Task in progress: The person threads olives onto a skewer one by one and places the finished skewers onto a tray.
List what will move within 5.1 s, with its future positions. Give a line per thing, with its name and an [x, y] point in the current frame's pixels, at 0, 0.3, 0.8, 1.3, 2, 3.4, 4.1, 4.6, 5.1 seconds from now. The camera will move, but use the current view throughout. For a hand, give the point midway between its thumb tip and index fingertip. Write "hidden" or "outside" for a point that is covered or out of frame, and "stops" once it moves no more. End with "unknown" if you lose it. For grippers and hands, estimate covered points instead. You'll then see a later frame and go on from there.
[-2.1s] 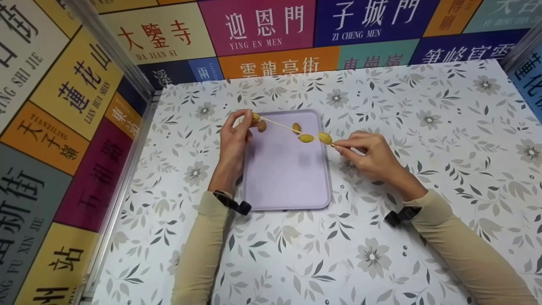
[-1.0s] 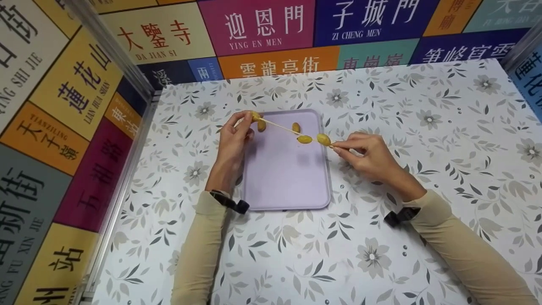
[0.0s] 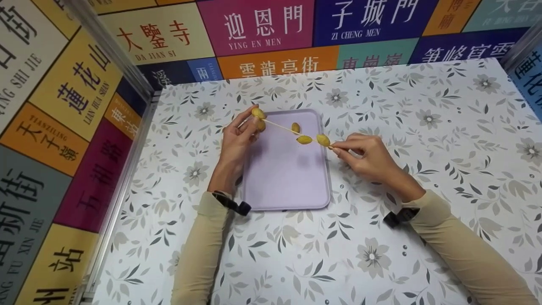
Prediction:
plump green olive: [257, 114] [260, 115] [266, 119] [271, 122] [278, 126] [287, 129] [290, 131] stops
left hand: [263, 109] [266, 110] [271, 114] [277, 116] [283, 120] [292, 127] stops

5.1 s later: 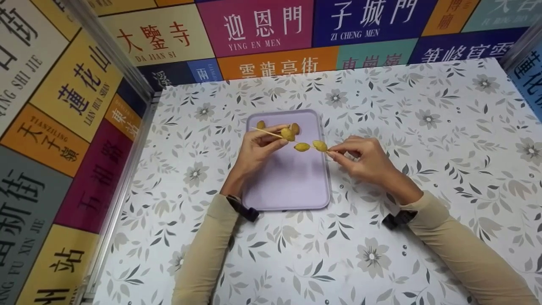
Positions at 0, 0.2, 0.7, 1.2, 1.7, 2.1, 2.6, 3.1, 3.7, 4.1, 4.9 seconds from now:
wooden skewer with olives: [296, 142] [295, 140] [296, 138] [303, 128] [305, 126] [305, 127] [306, 127] [303, 127] stops
plump green olive: [288, 135] [288, 133] [288, 128] [294, 116] [296, 115] [296, 116] [297, 116] [295, 116] [294, 121] stops
green olive: [296, 129] [296, 129] [296, 129] [296, 129] [298, 129] [296, 130] [290, 126] [271, 112] [258, 110] [257, 110] [265, 116]
left hand: [291, 131] [292, 129] [290, 125] [280, 113] [303, 128] [301, 127] [297, 120] [276, 105] [261, 104] [260, 101] [271, 110]
right hand: [334, 150] [333, 150] [335, 150] [338, 144] [339, 142] [339, 142] [340, 142] [340, 142] [338, 144] [338, 145] [341, 142]

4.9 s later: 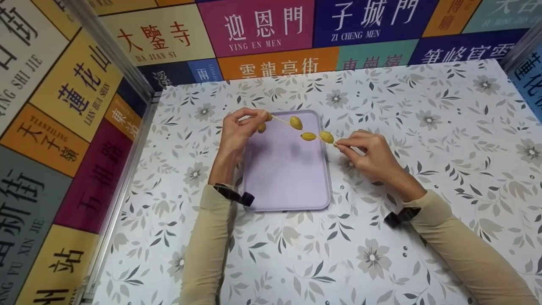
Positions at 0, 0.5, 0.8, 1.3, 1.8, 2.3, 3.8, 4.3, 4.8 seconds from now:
green olive: [266, 116] [278, 118] [279, 116] [282, 119] [282, 119] [282, 117] [280, 123] stops
green olive: [262, 128] hidden hidden hidden hidden hidden [258, 113] [260, 107] [259, 107]
left hand: [272, 110] [283, 112] [286, 110] [290, 115] [291, 115] [280, 102] [263, 105] stops

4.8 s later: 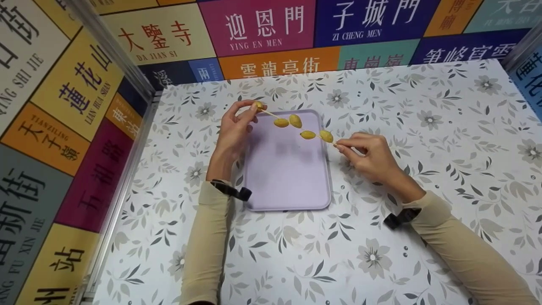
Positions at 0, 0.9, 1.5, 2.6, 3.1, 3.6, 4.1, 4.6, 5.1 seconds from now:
green olive: [260, 107] [259, 109] [263, 104] [265, 107] [269, 107] [270, 107] [270, 108] [273, 109] [276, 108]
left hand: [263, 100] [264, 101] [265, 98] [268, 102] [272, 102] [275, 98] [274, 105] [277, 107] [280, 103]
right hand: [341, 143] [341, 143] [342, 141] [342, 142] [340, 144] [339, 145] [339, 146] [338, 146] [328, 165]

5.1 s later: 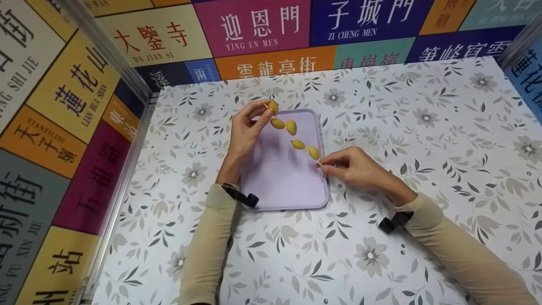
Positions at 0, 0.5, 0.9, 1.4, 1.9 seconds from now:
wooden skewer with olives: [295, 137] [292, 140] [291, 141] [291, 139] [282, 144]
plump green olive: [291, 127] [290, 130] [289, 130] [291, 129] [283, 135]
green olive: [273, 108] [274, 107] [277, 111] [286, 116] [279, 120]
left hand: [277, 103] [278, 102] [262, 105] [249, 123] [249, 122]
right hand: [325, 164] [318, 173] [314, 174] [301, 163] [289, 166]

